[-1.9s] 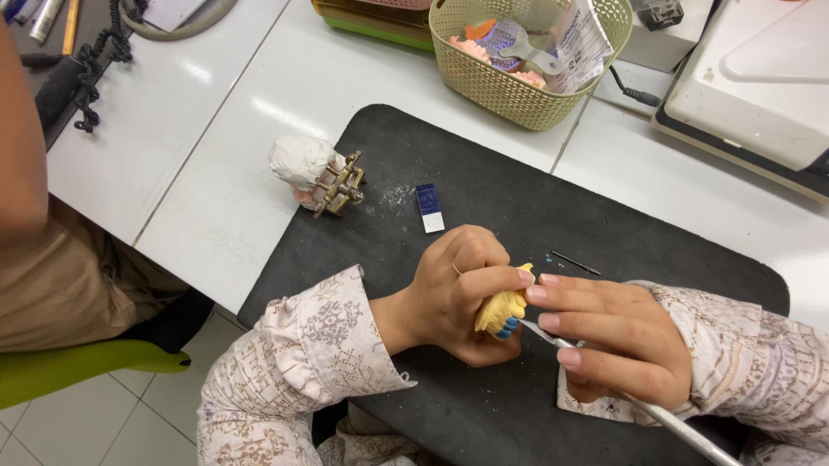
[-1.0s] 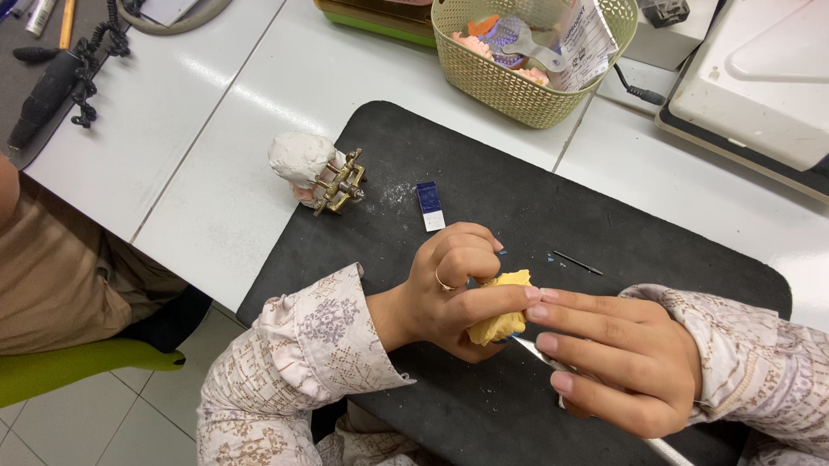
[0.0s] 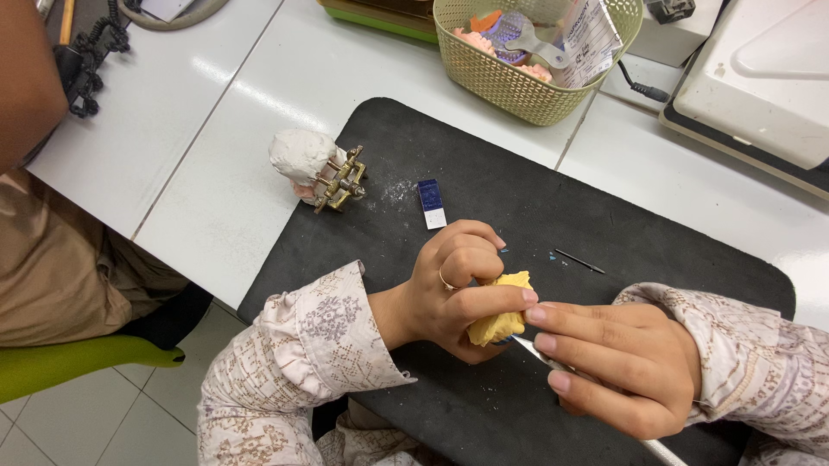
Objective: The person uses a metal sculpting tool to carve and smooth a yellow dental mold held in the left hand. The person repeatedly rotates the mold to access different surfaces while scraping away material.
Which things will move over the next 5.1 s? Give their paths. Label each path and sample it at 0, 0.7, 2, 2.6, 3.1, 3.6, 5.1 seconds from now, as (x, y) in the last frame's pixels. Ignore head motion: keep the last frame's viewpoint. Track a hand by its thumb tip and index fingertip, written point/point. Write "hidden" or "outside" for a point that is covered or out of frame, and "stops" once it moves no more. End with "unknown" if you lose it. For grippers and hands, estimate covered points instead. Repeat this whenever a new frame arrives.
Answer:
yellow dental mold with blue wax: (500, 309) (501, 313) (500, 310) (504, 294) (507, 278) (499, 273) (507, 285)
metal sculpting knife: (611, 412) (615, 411) (615, 412) (653, 387) (605, 404) (623, 389) (660, 363)
left hand: (526, 331)/(528, 299) (524, 332)/(529, 305) (523, 336)/(528, 300) (513, 312)/(529, 268) (521, 301)/(527, 248) (540, 307)/(502, 249) (543, 297)/(503, 252)
right hand: (554, 387)/(562, 363) (560, 388)/(564, 364) (550, 384)/(561, 359) (561, 341)/(574, 327) (536, 365)/(538, 358) (555, 349)/(557, 344) (579, 327)/(585, 312)

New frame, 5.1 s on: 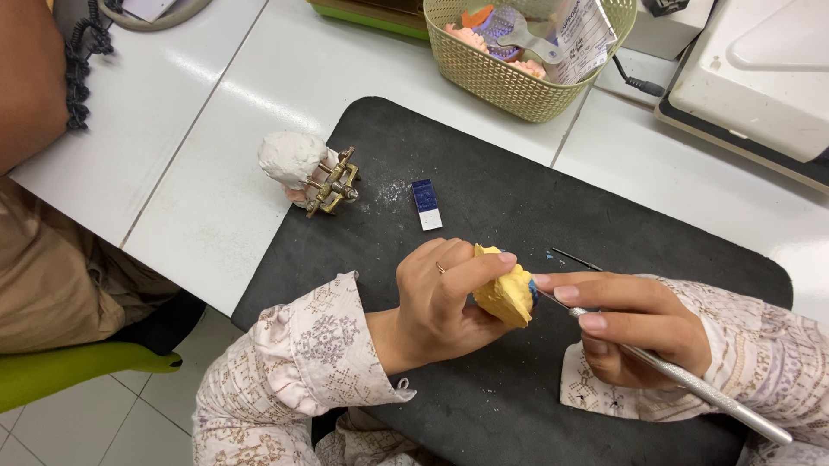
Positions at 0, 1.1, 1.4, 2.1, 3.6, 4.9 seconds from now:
yellow dental mold with blue wax: (505, 289) (500, 287) (501, 288) (501, 288) (504, 291) (499, 308)
metal sculpting knife: (661, 364) (633, 366) (621, 372) (622, 370) (627, 378) (630, 386)
left hand: (541, 299)/(500, 256) (544, 310)/(497, 257) (546, 310)/(498, 257) (545, 311)/(499, 258) (538, 301)/(514, 268) (522, 326)/(528, 270)
right hand: (578, 328)/(584, 314) (564, 335)/(577, 319) (558, 346)/(571, 329) (559, 336)/(572, 325) (561, 347)/(579, 334) (561, 356)/(576, 348)

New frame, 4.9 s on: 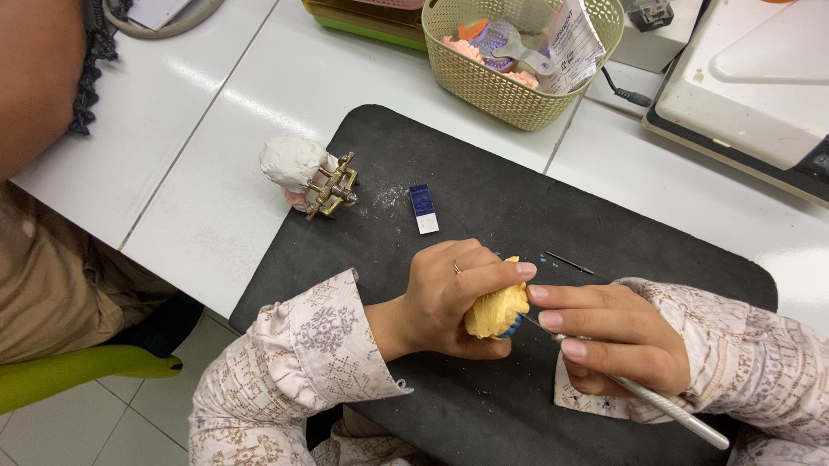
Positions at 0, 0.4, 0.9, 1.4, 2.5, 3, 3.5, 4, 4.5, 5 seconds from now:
left hand: (519, 324)/(525, 267) (521, 330)/(522, 269) (523, 330)/(523, 269) (522, 319)/(521, 265) (520, 316)/(519, 265) (523, 319)/(517, 262) (519, 308)/(511, 255) (526, 313)/(507, 255) (534, 333)/(505, 262) (539, 341)/(506, 267)

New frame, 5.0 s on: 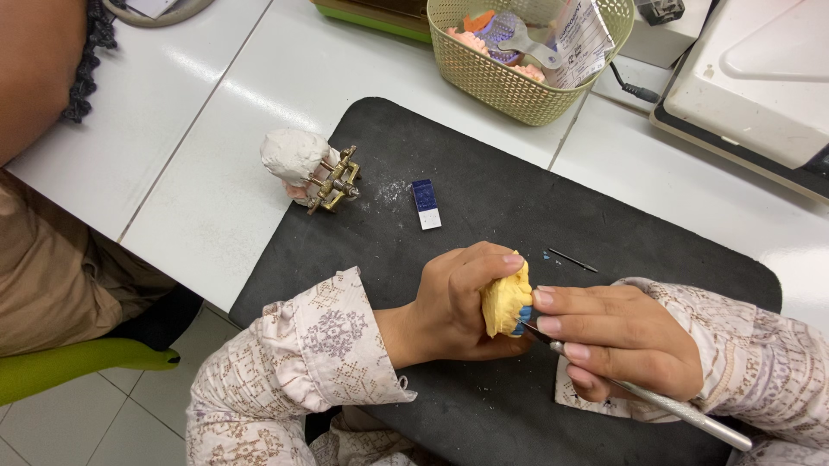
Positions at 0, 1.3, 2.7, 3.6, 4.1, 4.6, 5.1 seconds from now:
left hand: (543, 339)/(512, 265) (537, 328)/(514, 265) (537, 321)/(516, 256) (534, 325)/(522, 259) (534, 324)/(524, 261) (539, 333)/(519, 266) (540, 315)/(494, 278)

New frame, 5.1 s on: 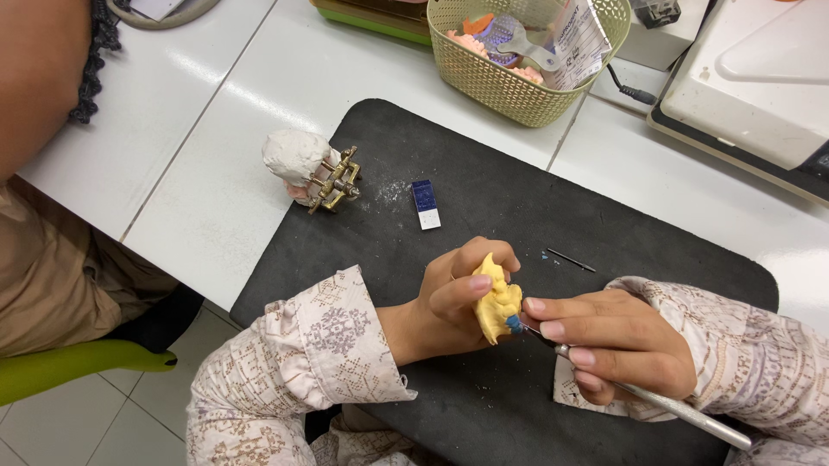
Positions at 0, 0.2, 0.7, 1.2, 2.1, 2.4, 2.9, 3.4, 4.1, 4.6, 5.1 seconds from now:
left hand: (539, 313)/(493, 276) (529, 331)/(475, 286) (536, 307)/(470, 282) (536, 306)/(473, 284) (535, 312)/(473, 285) (535, 310)/(473, 282) (535, 315)/(474, 284) stops

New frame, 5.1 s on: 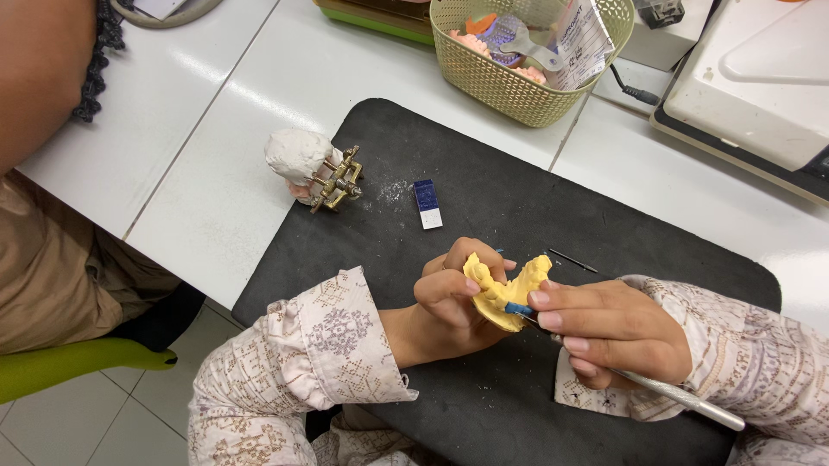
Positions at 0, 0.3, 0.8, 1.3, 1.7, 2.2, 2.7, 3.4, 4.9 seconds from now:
yellow dental mold with blue wax: (505, 293) (503, 293) (504, 291) (503, 292) (490, 256) (470, 208) (485, 220) (510, 239) (497, 245)
metal sculpting knife: (631, 374) (630, 375) (631, 376) (631, 375) (637, 344) (650, 256) (649, 264) (591, 264) (577, 318)
left hand: (536, 316)/(475, 281) (536, 315)/(475, 282) (537, 316)/(477, 281) (535, 316)/(476, 281) (527, 274)/(464, 251) (500, 230)/(445, 193) (513, 241)/(464, 206) (523, 263)/(491, 227) (516, 264)/(462, 251)
right hand: (572, 353)/(573, 339) (571, 354)/(571, 337) (570, 352)/(572, 337) (569, 350)/(571, 338) (585, 330)/(578, 303) (603, 246)/(577, 249) (615, 246)/(586, 216) (533, 263)/(557, 245) (527, 291)/(532, 294)

